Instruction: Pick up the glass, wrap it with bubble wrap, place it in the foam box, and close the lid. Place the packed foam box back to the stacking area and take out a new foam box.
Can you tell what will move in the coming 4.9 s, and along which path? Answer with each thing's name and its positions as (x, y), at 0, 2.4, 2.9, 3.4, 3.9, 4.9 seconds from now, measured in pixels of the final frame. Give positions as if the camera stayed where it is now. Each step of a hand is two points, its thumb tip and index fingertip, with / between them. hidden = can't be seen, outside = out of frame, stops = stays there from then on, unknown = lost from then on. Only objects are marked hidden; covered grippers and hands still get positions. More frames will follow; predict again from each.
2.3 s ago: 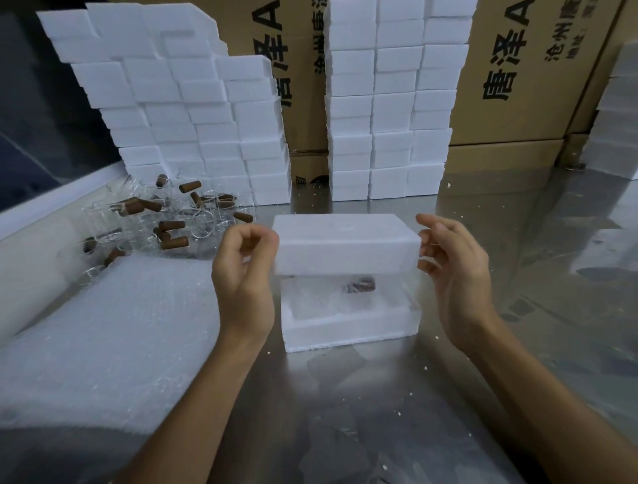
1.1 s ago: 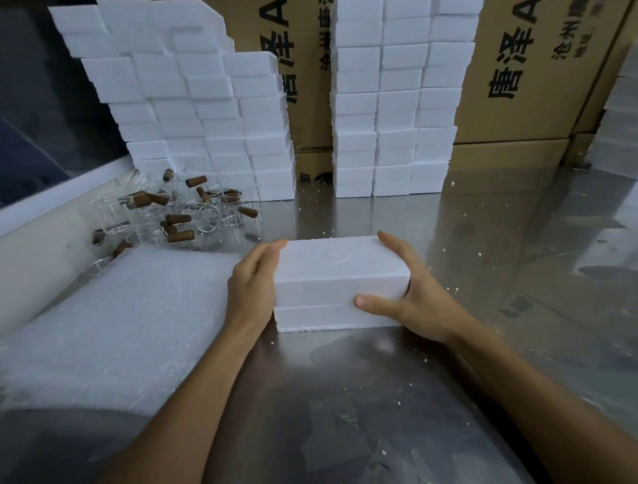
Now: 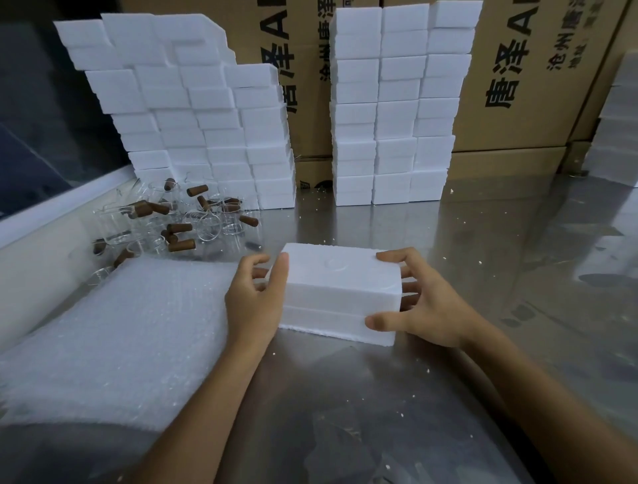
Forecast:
white foam box lid: (341, 278) (312, 173) (314, 175) stops
white foam box base: (337, 323) (309, 193) (313, 196) stops
right hand: (371, 324)/(380, 261) (327, 187)/(328, 180) unknown

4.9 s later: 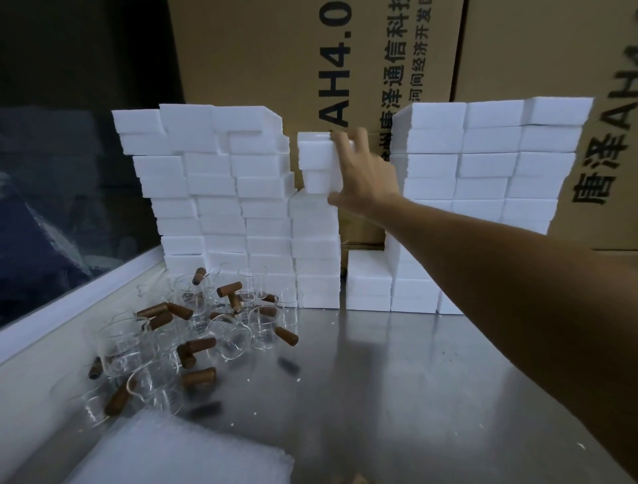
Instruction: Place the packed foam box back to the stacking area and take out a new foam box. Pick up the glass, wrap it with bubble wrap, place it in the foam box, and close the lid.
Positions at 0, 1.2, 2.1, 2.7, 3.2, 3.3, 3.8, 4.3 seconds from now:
white foam box lid: hidden (415, 401) (418, 419) (398, 444) stops
glass cup with wooden handle: (266, 326) (266, 326) (266, 326) (266, 326) (266, 326) (266, 326) (263, 327) (289, 327)

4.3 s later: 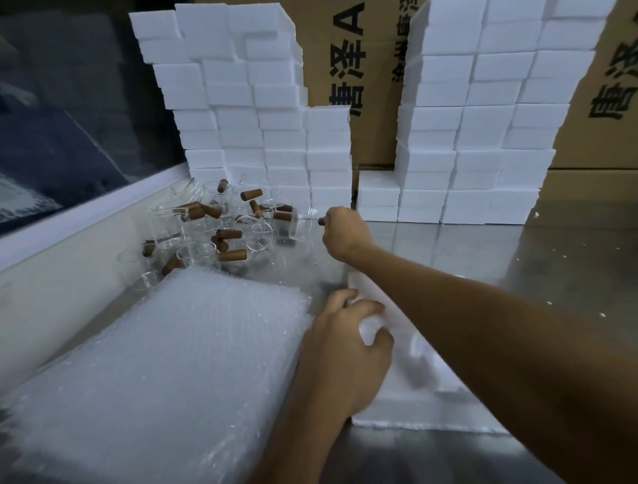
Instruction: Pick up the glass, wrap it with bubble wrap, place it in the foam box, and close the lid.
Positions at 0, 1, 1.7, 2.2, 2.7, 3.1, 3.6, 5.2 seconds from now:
glass cup with wooden handle: (306, 225) (446, 310) (497, 310) (499, 310) (545, 300) (561, 299) (587, 288) (444, 255)
bubble wrap sheet: (169, 374) (169, 374) (169, 366) (216, 320) (364, 300) (373, 312) (366, 268) (432, 267)
left hand: (385, 324)/(385, 303) (438, 340)/(417, 268) (283, 300)/(257, 299) (303, 263)/(313, 260) (435, 292)/(405, 333) (361, 292)/(387, 282) (385, 300)/(390, 259) (383, 281)/(380, 247)
right hand: (333, 224)/(330, 228) (481, 349)/(483, 273) (487, 346)/(527, 282) (488, 349)/(532, 285) (496, 345)/(539, 314) (547, 321)/(529, 326) (625, 253)/(604, 284) (455, 260)/(433, 234)

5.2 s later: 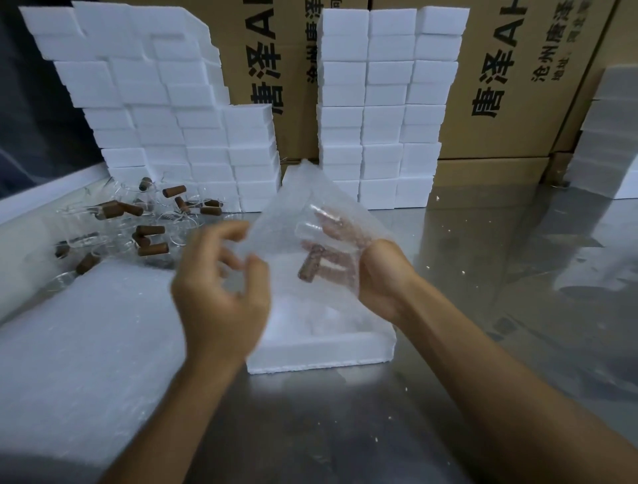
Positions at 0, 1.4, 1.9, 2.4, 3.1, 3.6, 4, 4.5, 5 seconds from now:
glass cup with wooden handle: (321, 231) (295, 274) (288, 275) (263, 267) (291, 279) (290, 286) (290, 295) (283, 290) (284, 284)
bubble wrap sheet: (307, 239) (322, 296) (316, 304) (306, 290) (333, 235) (327, 234) (319, 251) (302, 257) (287, 273)
left hand: (251, 250)/(250, 223) (298, 289)/(263, 249) (295, 280)/(283, 259) (270, 255)/(272, 249) (302, 267)/(297, 246) (308, 272)/(304, 248) (281, 249)/(293, 245) (249, 237)/(267, 243) (249, 234)/(264, 222)

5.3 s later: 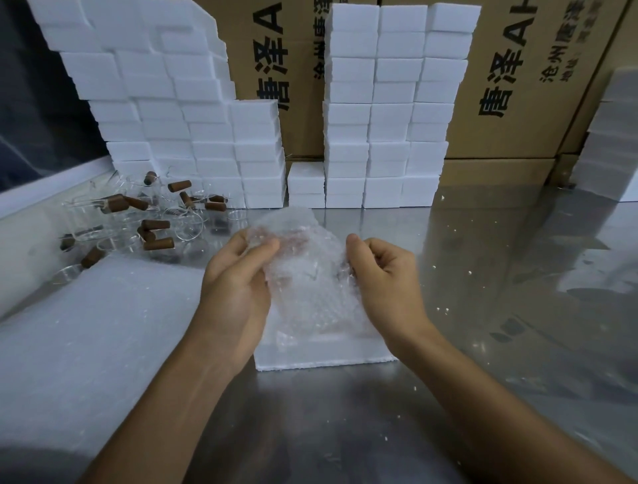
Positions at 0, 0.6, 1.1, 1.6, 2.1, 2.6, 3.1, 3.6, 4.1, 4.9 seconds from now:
glass cup with wooden handle: (304, 279) (307, 280) (313, 284) (272, 247) (295, 272) (300, 271) (299, 270) (307, 277) (326, 278) (310, 270)
bubble wrap sheet: (309, 274) (307, 280) (315, 280) (285, 243) (301, 267) (304, 266) (300, 269) (310, 278) (331, 283) (315, 270)
left hand: (284, 242)/(285, 223) (296, 262)/(288, 252) (341, 293)/(315, 316) (300, 254)/(253, 208) (326, 288)/(308, 233) (332, 288)/(314, 235) (310, 279)/(321, 241) (276, 259)/(316, 243) (314, 268)/(329, 262) (292, 269)/(320, 250)
right hand: (351, 237)/(368, 274) (343, 239)/(345, 277) (348, 234)/(349, 270) (323, 241)/(316, 242) (330, 262)/(306, 264) (305, 261)/(314, 252) (317, 255)/(299, 280) (335, 236)/(308, 256) (345, 238)/(313, 266) (324, 271)/(311, 252)

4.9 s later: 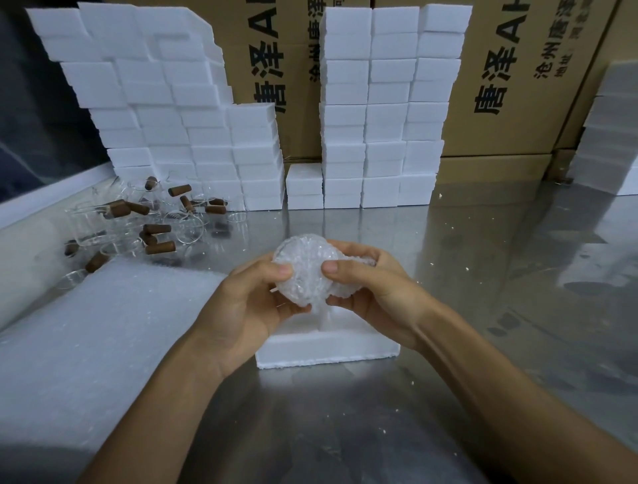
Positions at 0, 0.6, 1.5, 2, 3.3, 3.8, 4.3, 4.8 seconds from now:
glass cup with wooden handle: (307, 269) (310, 257) (313, 265) (310, 264) (297, 292) stops
bubble wrap sheet: (312, 269) (313, 256) (315, 265) (312, 264) (304, 290) (303, 297) stops
left hand: (289, 268)/(316, 250) (310, 277)/(294, 231) (300, 289)/(300, 237) (320, 289)/(296, 233) (319, 315)/(291, 265) (318, 313)/(293, 261) (310, 302)/(299, 263) (309, 309)/(299, 272)
right hand: (320, 270)/(308, 252) (332, 257)/(332, 227) (342, 231)/(342, 266) (338, 237)/(335, 259) (353, 271)/(350, 275) (347, 294)/(353, 295) (353, 290)/(352, 290) (354, 290)/(352, 292)

